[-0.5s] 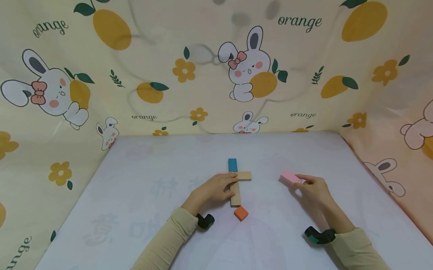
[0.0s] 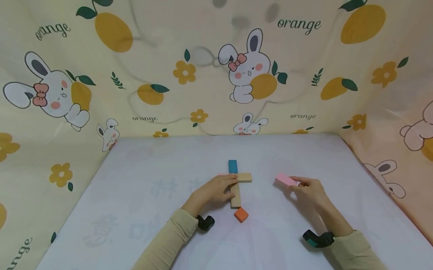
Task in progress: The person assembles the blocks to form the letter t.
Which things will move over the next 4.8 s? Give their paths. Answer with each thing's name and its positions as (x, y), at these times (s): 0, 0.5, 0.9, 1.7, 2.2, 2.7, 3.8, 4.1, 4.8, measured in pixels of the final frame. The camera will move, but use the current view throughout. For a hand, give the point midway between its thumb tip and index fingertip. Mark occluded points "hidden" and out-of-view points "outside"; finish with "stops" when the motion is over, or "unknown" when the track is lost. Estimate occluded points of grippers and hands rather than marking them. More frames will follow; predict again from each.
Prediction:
pink rectangular block: (286, 181) (282, 185) (278, 188) (270, 194) (267, 198) (264, 201) (261, 209) (261, 210) (260, 214)
right hand: (296, 182) (291, 185) (285, 188) (279, 194) (275, 197) (273, 201) (270, 209) (270, 211) (269, 213)

